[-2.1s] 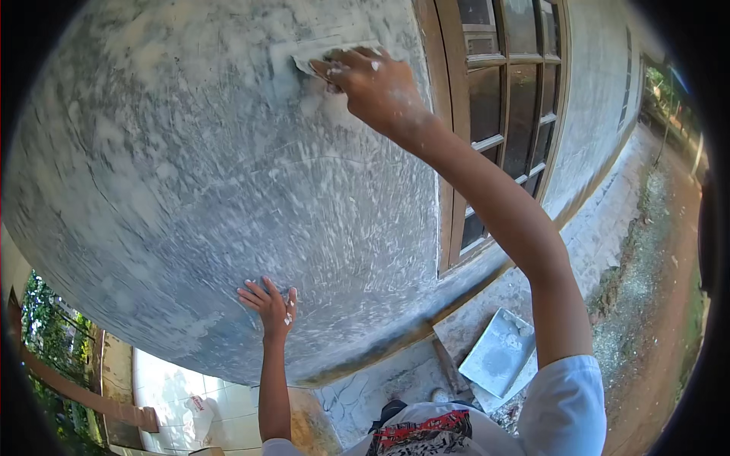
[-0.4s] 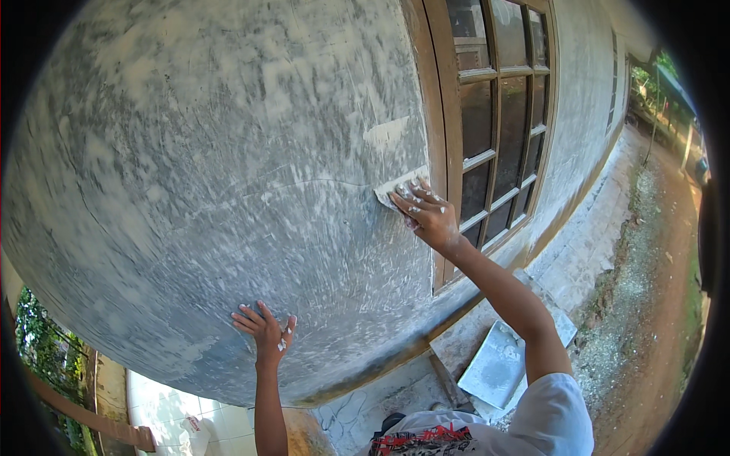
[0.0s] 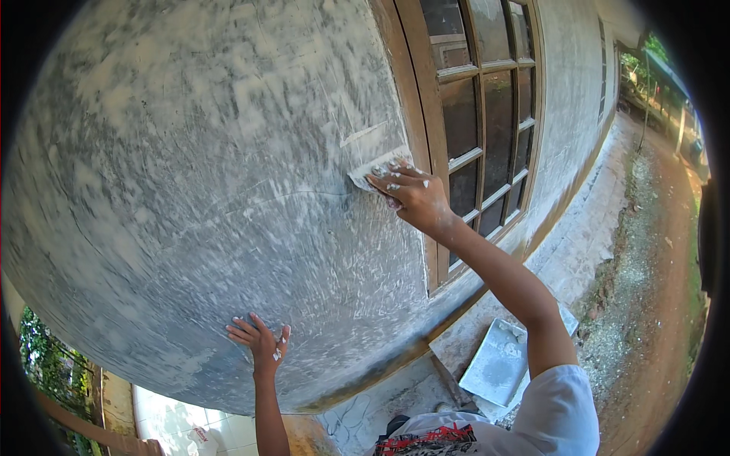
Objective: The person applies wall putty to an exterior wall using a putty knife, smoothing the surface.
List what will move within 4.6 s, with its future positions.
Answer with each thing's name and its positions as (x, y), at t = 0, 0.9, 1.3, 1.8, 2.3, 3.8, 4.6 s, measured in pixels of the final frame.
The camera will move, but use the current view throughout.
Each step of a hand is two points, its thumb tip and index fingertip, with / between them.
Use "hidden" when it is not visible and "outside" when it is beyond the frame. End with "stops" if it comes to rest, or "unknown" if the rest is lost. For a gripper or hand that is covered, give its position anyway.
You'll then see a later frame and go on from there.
putty knife with a wide, putty-smeared blade: (380, 174) (365, 155) (362, 135) (368, 121) (356, 109) (389, 169) (398, 159)
right hand: (393, 200)/(368, 181) (375, 188)/(357, 165) (370, 166)/(352, 145) (372, 152)/(355, 126) (381, 139)/(350, 117) (395, 198)/(378, 172) (391, 195)/(398, 158)

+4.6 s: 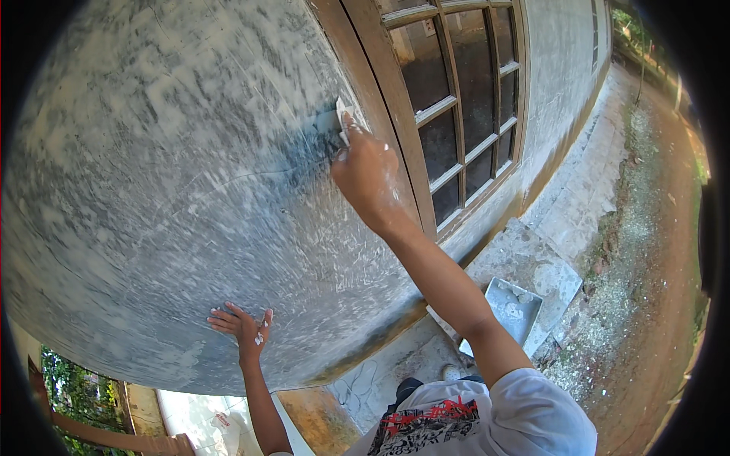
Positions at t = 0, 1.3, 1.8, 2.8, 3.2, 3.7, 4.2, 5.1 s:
putty knife with a wide, putty-smeared blade: (346, 123) (330, 99) (285, 131) (310, 64) (274, 69) (350, 182) (317, 121) (330, 176)
right hand: (342, 164)/(346, 122) (327, 134)/(331, 99) (306, 154)/(299, 123) (317, 98)/(312, 72) (309, 97)/(269, 84) (363, 184)/(334, 174) (335, 144)/(297, 124) (341, 196)/(310, 181)

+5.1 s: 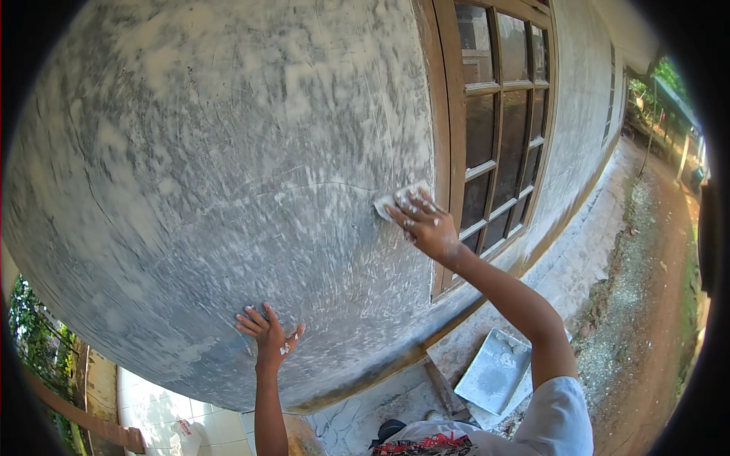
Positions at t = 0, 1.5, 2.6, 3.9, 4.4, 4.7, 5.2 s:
putty knife with a wide, putty-smeared blade: (403, 205) (319, 104) (502, 406) (481, 371) (490, 377) (487, 353) (428, 222)
left hand: (300, 327)/(262, 306) (306, 329)/(270, 306) (450, 409)/(446, 396) (466, 380)/(463, 372) (450, 389)/(449, 376) (403, 397)/(397, 382) (309, 406)/(293, 397)
right hand: (405, 226)/(387, 205) (324, 144)/(303, 115) (501, 403)/(500, 409) (486, 367)/(484, 370) (498, 378)/(491, 375) (499, 355)/(489, 346) (437, 235)/(440, 214)

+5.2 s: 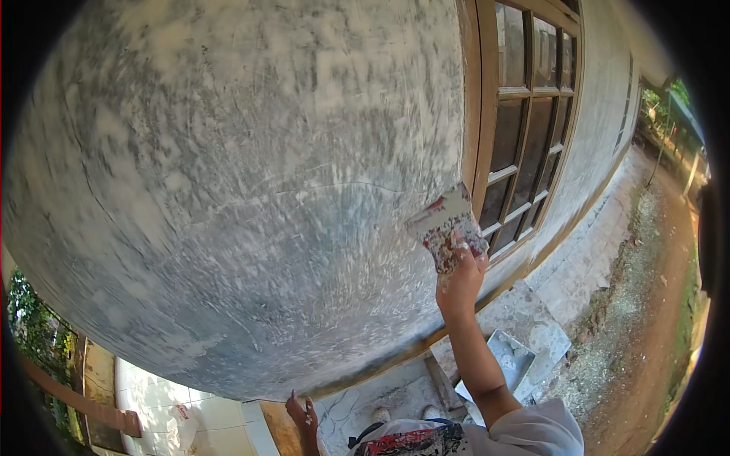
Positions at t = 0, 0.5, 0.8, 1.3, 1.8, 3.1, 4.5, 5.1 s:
putty knife with a wide, putty-smeared blade: (447, 228) (372, 148) (373, 137) (370, 190) (383, 187) (402, 170) (384, 216) (379, 212)
left hand: (309, 401)/(293, 391) (310, 419)/(299, 412) (315, 381)/(305, 366) (299, 344)/(286, 327) (298, 343)/(286, 324) (308, 347)/(296, 328) stops
right hand: (456, 242)/(459, 220) (367, 185)/(350, 144) (387, 171)/(355, 132) (384, 216)/(354, 187) (403, 215)/(369, 189) (396, 165)/(408, 163) (402, 246)/(377, 214) (377, 244)/(363, 213)

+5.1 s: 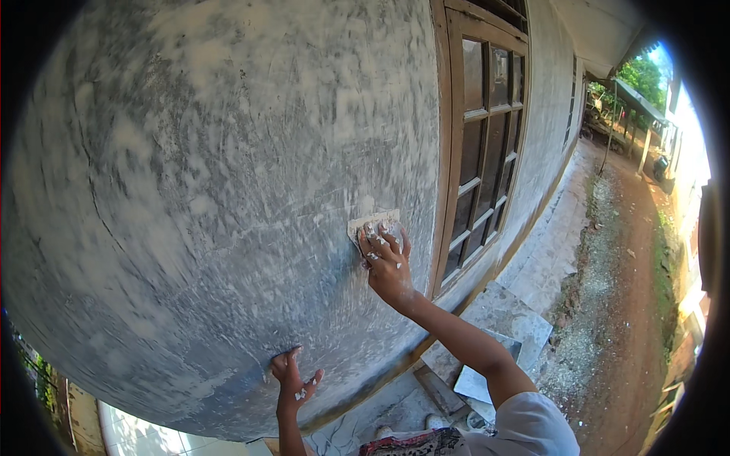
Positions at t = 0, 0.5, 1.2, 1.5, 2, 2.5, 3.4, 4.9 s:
putty knife with a wide, putty-smeared blade: (374, 231) (380, 195) (383, 209) (373, 130) (383, 241) (386, 159) (379, 211) (505, 381)
left hand: (321, 373)/(299, 351) (316, 371)/(298, 352) (317, 373)/(298, 353) (316, 375)/(298, 354) (316, 375)/(297, 355) (319, 379)/(297, 357) (325, 387)/(307, 371) (455, 399)/(450, 388)
right hand: (374, 260)/(361, 233) (381, 220)/(367, 192) (389, 225)/(372, 208) (400, 152)/(369, 136) (397, 253)/(375, 234) (390, 195)/(374, 159) (385, 238)/(368, 219) (508, 380)/(509, 380)

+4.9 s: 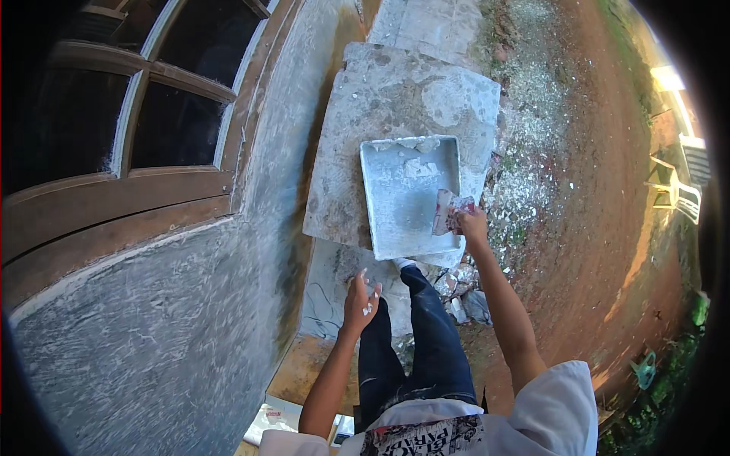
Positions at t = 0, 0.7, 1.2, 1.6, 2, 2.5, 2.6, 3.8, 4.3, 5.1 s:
putty knife with a wide, putty-smeared blade: (451, 213) (427, 180) (431, 176) (425, 176) (419, 179) (414, 222) (405, 240) (223, 368) hidden hidden
left hand: (380, 286)/(366, 270) (376, 206)/(372, 206) (377, 207)/(370, 200) (376, 206)/(369, 200) (377, 206)/(370, 201) (382, 219)/(378, 212) (383, 232)/(385, 232) (205, 386)/(204, 368) (180, 443)/(171, 441) (190, 432)/(178, 430)
right hand: (456, 210)/(457, 209) (427, 176)/(432, 174) (431, 171)/(437, 168) (427, 172)/(430, 172) (428, 176)/(424, 175) (421, 217)/(418, 209) (409, 233)/(410, 225) (231, 368)/(209, 345) unknown

